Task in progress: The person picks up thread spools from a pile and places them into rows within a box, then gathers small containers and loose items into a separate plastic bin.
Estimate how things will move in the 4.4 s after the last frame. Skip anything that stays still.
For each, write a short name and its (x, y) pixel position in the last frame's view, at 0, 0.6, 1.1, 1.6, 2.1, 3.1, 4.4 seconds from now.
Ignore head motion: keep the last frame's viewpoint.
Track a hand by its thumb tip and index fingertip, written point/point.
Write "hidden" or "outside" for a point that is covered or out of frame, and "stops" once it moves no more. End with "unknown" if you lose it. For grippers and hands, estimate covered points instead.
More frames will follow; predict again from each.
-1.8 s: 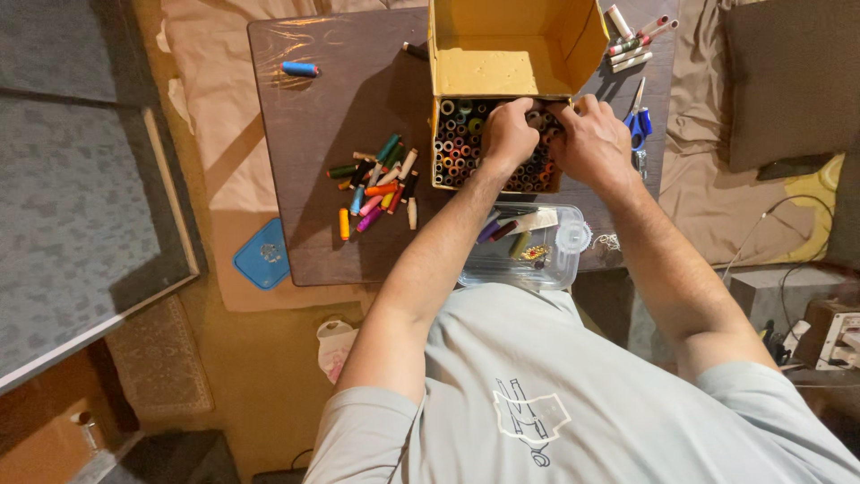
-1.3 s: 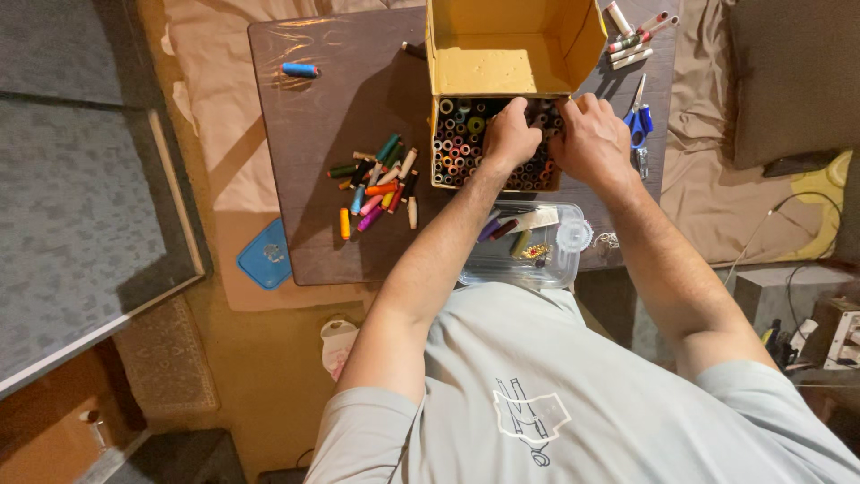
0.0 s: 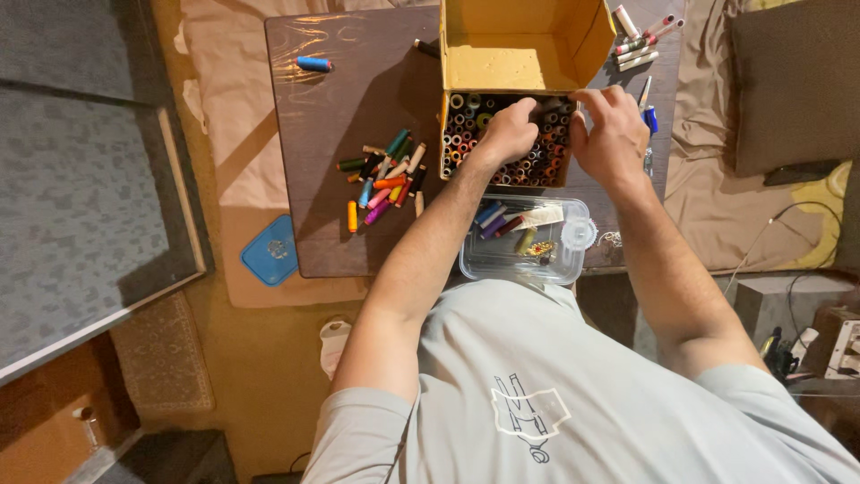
left hand: (526, 128)/(534, 113) (537, 128)/(535, 122) (536, 130)/(533, 119) (484, 146)/(499, 109) (387, 239)/(388, 229) (393, 255)/(392, 243) (394, 255)/(391, 243)
right hand: (577, 118)/(577, 95) (572, 127)/(584, 89) (573, 126)/(584, 89) (587, 122)/(593, 93) (525, 121)/(527, 111) (525, 118)/(526, 112) (505, 121)/(500, 113)

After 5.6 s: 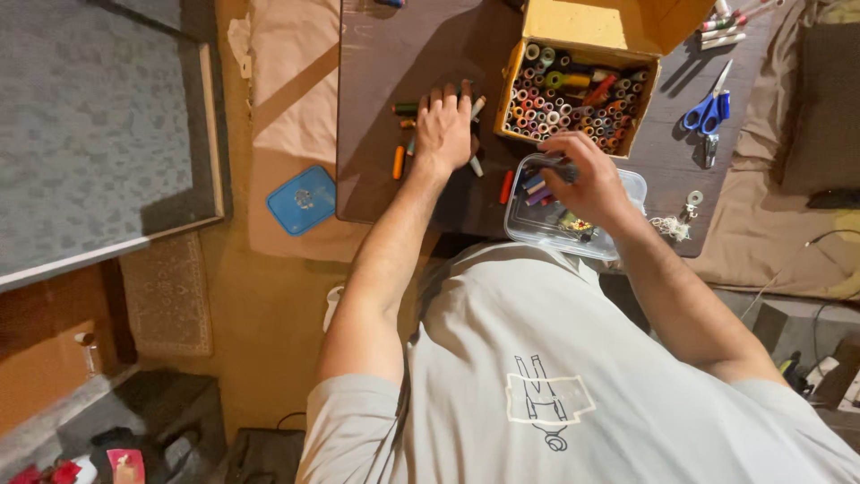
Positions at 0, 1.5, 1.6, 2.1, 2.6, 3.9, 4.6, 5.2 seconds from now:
bunch of thread spools: (447, 118) (491, 106) (492, 107) (530, 125) (540, 138) (546, 286) (542, 283) (538, 284)
left hand: (472, 135)/(461, 78) (517, 106)/(488, 53) (521, 103)/(499, 64) (549, 108)/(547, 101) (537, 118)/(562, 127) (550, 318)/(577, 264) (548, 325)/(575, 207) (532, 330)/(557, 210)
right hand: (545, 172)/(543, 145) (528, 130)/(507, 111) (529, 133)/(514, 105) (570, 134)/(580, 88) (564, 160)/(577, 118) (559, 317)/(556, 242) (538, 313)/(534, 270) (534, 304)/(526, 276)

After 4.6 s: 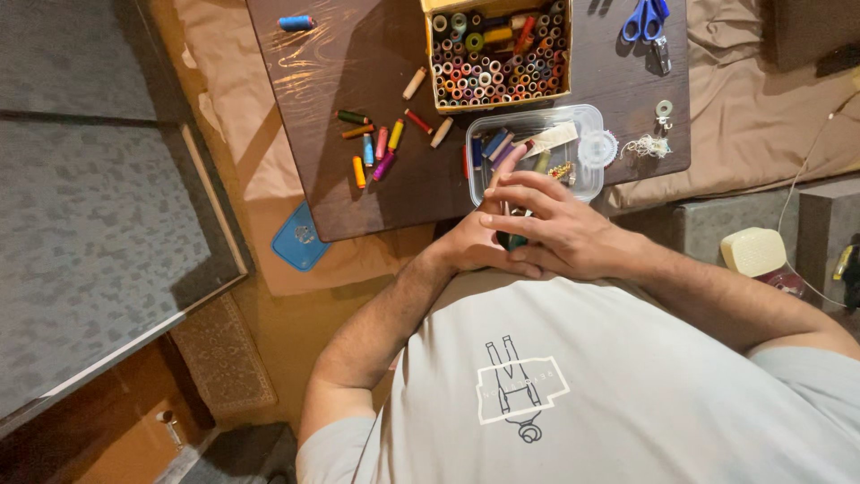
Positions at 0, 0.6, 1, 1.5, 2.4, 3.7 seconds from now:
bunch of thread spools: (512, 231) (510, 234) (511, 233) (525, 211) (502, 25) hidden
left hand: (532, 271)/(523, 148) (508, 277)/(514, 158) (483, 96)/(477, 82) (502, 52)/(501, 61) (476, 37)/(475, 49) (462, 69)/(469, 52)
right hand: (514, 260)/(488, 218) (508, 253)/(491, 228) (506, 242)/(492, 221) (525, 221)/(508, 201) (495, 36)/(499, 7) (484, 76)/(476, 35)

